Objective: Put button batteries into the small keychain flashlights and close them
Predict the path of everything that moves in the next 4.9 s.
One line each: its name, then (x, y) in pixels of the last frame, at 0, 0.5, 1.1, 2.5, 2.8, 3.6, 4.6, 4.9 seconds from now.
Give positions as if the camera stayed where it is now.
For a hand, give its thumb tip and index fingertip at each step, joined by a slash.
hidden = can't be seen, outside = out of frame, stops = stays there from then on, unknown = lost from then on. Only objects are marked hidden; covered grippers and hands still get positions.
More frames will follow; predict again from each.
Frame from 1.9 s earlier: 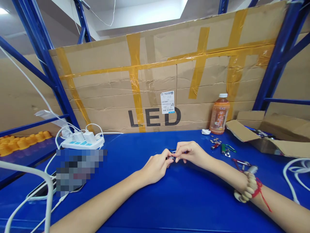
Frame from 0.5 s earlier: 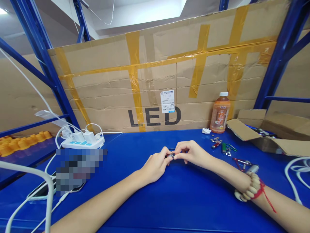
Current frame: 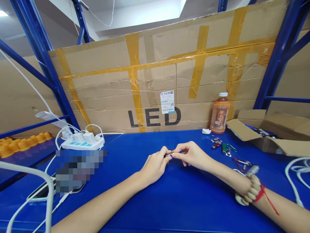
left hand: (170, 156)/(170, 158) (170, 155)/(176, 154) (168, 151)/(172, 155) (171, 157)/(171, 158) (170, 155)/(174, 153) (171, 152)/(170, 153) (171, 150)/(170, 151) (173, 152)/(172, 154)
right hand: (170, 154)/(172, 158) (170, 153)/(174, 158) (173, 150)/(170, 148) (169, 155)/(175, 160) (169, 151)/(174, 156) (184, 142)/(186, 143) (226, 146)/(226, 143) (230, 146)/(230, 144)

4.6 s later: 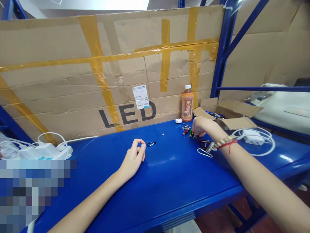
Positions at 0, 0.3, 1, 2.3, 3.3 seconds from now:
black keychain flashlight body: (139, 148) (144, 150) (143, 153) (142, 150) (140, 149)
left hand: (146, 144)/(146, 146) (148, 146)/(148, 148) (150, 151)/(148, 152) (148, 149)/(143, 149) (147, 147)/(147, 142)
right hand: (193, 131)/(193, 129) (195, 131)/(195, 129) (147, 146)/(144, 147) (145, 140)/(145, 141) (143, 143)/(146, 145)

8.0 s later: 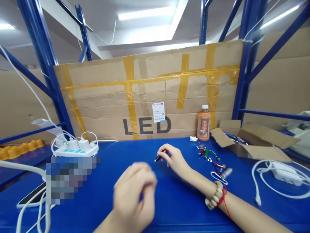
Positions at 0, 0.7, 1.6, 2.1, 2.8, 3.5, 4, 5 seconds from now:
small flashlight end cap: hidden hidden (163, 162) (162, 161) (163, 161) (162, 158) (174, 210) hidden
left hand: (145, 182)/(154, 186) (161, 161)/(163, 159) (162, 163)/(165, 167) (160, 161)/(165, 161) (162, 161)/(165, 166) (159, 159)/(164, 161) (156, 155)/(158, 157) (158, 156)/(158, 157)
right hand: (158, 152)/(159, 155) (155, 157)/(157, 161) (160, 162)/(164, 162) (158, 155)/(166, 162) (163, 160)/(163, 163) (160, 161)/(163, 164) (160, 161)/(161, 165) (167, 164)/(166, 162)

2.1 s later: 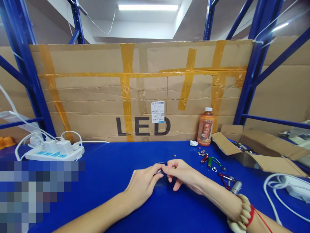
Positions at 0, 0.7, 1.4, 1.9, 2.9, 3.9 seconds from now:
black keychain flashlight body: (159, 172) (159, 171) (158, 168) (152, 164) (152, 164) (153, 167)
small flashlight end cap: (162, 172) (163, 171) (162, 168) outside hidden (161, 167)
left hand: (160, 172)/(165, 171) (162, 172)/(165, 177) (158, 169)/(164, 171) (154, 162)/(156, 165) (157, 165)/(157, 166) (158, 167)/(158, 165)
right hand: (159, 165)/(167, 173) (163, 172)/(163, 174) (160, 173)/(163, 176) (159, 171)/(159, 175) (166, 173)/(165, 170) (160, 169)/(159, 167)

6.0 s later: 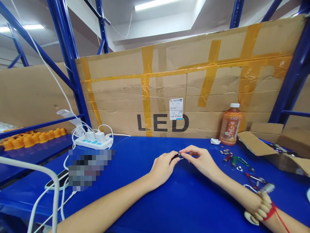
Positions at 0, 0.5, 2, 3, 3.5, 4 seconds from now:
black keychain flashlight body: (175, 157) (179, 160) (178, 164) (178, 159) (176, 157) (180, 163)
small flashlight end cap: (180, 154) (183, 160) (182, 164) (181, 159) (180, 156) (183, 163)
left hand: (179, 158)/(182, 158) (182, 162)/(186, 160) (181, 165)/(180, 168) (180, 159)/(186, 160) (178, 158)/(185, 158) (182, 164)/(186, 167)
right hand: (181, 153)/(180, 154) (182, 161)/(183, 161) (181, 165)/(187, 169) (179, 156)/(187, 166) (183, 158)/(180, 155) (183, 164)/(185, 167)

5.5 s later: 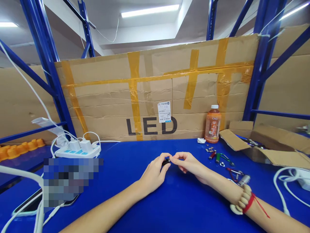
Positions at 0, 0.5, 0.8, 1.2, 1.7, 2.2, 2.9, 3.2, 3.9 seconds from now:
right hand: (169, 157)/(173, 163) (168, 157)/(174, 164) (168, 155)/(172, 162) (169, 153)/(169, 158) stops

